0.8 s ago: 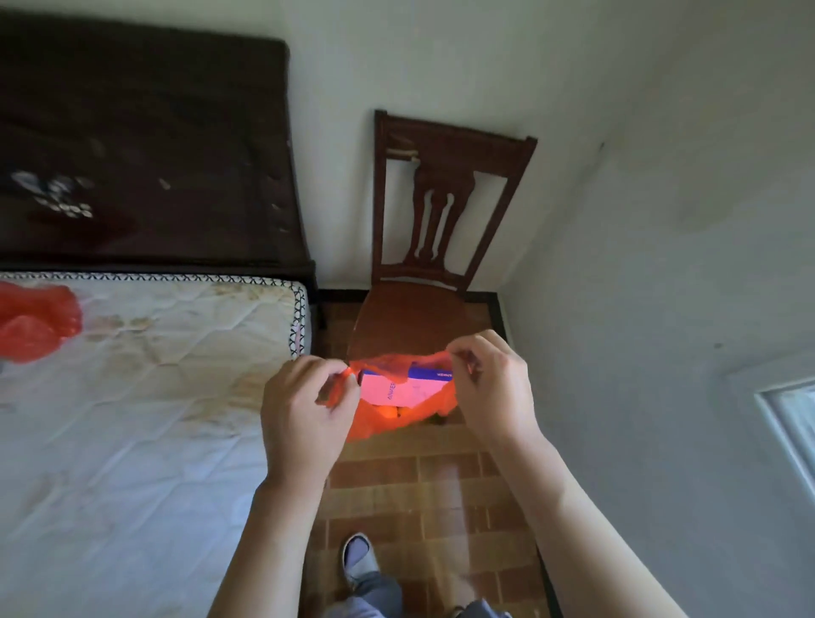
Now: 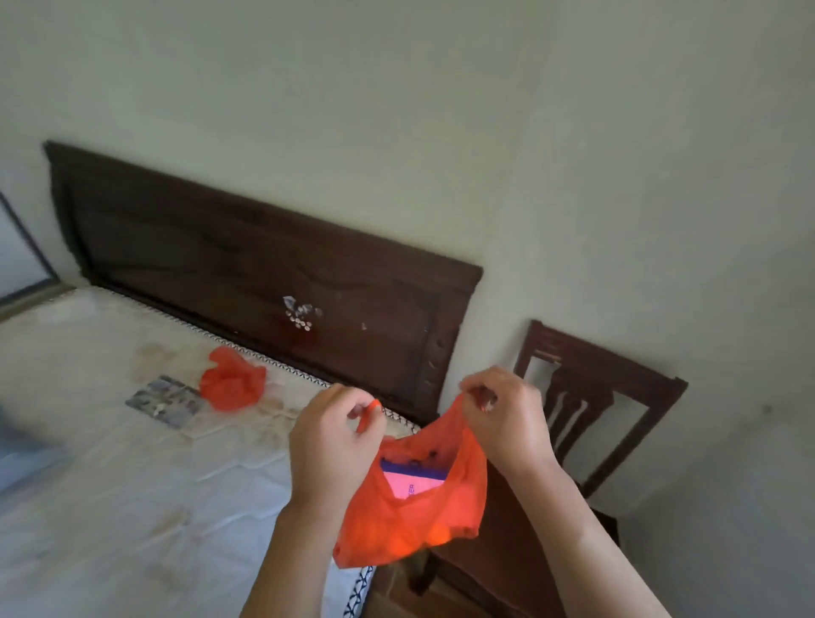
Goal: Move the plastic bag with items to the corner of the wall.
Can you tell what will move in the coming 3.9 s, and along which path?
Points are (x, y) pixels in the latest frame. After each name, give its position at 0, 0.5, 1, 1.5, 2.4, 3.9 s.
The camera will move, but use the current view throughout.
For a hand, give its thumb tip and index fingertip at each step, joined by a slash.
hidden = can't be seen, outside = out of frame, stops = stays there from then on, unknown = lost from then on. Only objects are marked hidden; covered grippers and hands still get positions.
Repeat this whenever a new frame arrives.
red plastic bag with pink and blue items: (414, 497) (338, 444) outside hidden hidden hidden
left hand: (371, 413)/(370, 418) (276, 448)/(277, 455) outside unknown
right hand: (473, 401)/(461, 392) (356, 375)/(344, 371) (183, 542)/(163, 551) unknown

